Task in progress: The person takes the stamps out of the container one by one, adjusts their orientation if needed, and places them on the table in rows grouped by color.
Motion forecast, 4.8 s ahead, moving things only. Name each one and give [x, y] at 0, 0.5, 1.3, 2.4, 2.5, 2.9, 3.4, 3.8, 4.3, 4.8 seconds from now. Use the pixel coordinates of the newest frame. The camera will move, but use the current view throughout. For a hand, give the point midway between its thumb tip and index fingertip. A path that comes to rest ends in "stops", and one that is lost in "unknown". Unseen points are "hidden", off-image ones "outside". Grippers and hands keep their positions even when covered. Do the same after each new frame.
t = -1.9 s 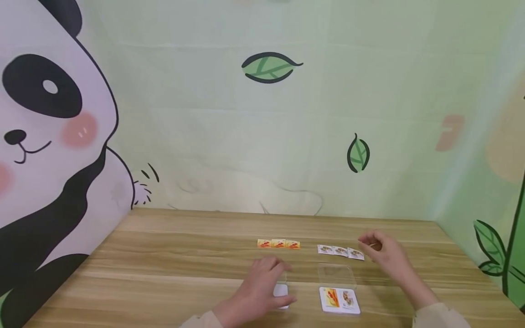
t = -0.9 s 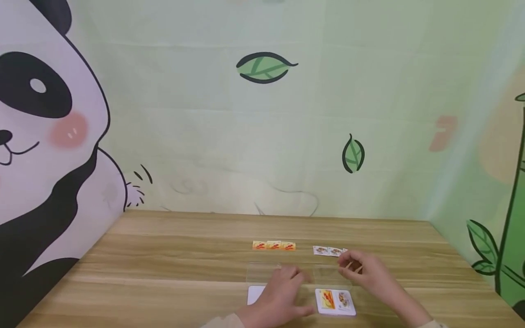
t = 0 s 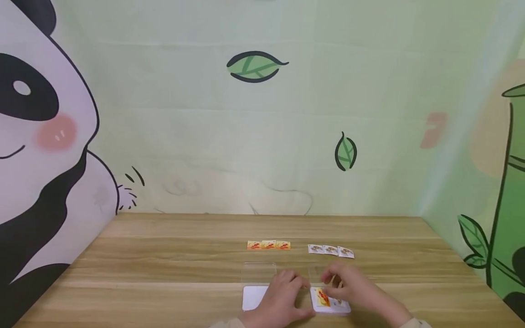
yellow stamp with red picture: [322, 297] [322, 297] [323, 297] [323, 298] [323, 298] [324, 297] [324, 296] [325, 295] [326, 292] [327, 286]
right hand: [314, 277] [314, 280] [314, 284] [314, 283] [314, 282] [313, 279] [314, 277] [315, 276] [318, 272] [321, 268]

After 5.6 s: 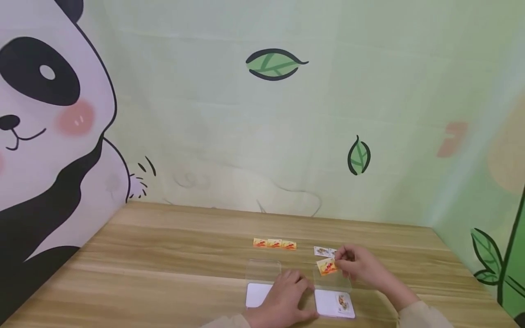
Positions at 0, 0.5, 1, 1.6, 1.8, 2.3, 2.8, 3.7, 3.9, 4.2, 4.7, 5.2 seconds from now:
yellow stamp with red picture: [327, 267] [318, 249] [313, 243] [309, 243] [308, 243] [304, 245] [304, 247] stops
right hand: [325, 254] [318, 240] [314, 235] [310, 235] [309, 235] [306, 236] [306, 238] [307, 240] [309, 239] [310, 236] [313, 234] [317, 239]

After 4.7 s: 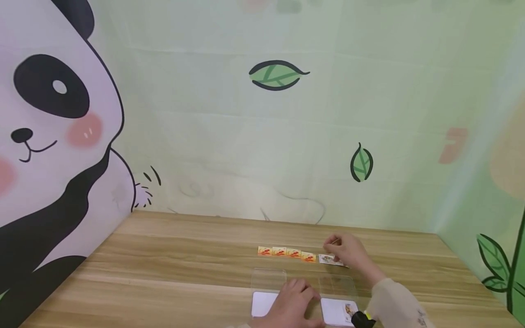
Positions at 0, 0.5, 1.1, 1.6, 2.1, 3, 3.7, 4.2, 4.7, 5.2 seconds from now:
right hand: [318, 240] [322, 246] [328, 254] [332, 261] [336, 273] [340, 286] [339, 296] stops

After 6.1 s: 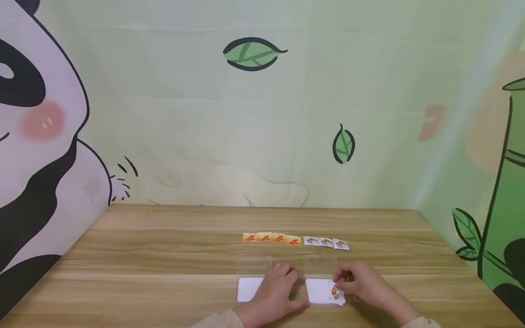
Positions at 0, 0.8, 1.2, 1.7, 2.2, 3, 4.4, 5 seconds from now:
white stamp with brown picture: [336, 292] [341, 280] [348, 263] [352, 250] [355, 242] [359, 244] [357, 248] hidden
right hand: [327, 275] [333, 264] [342, 252] [348, 241] [351, 235] [355, 237] [355, 239] unknown

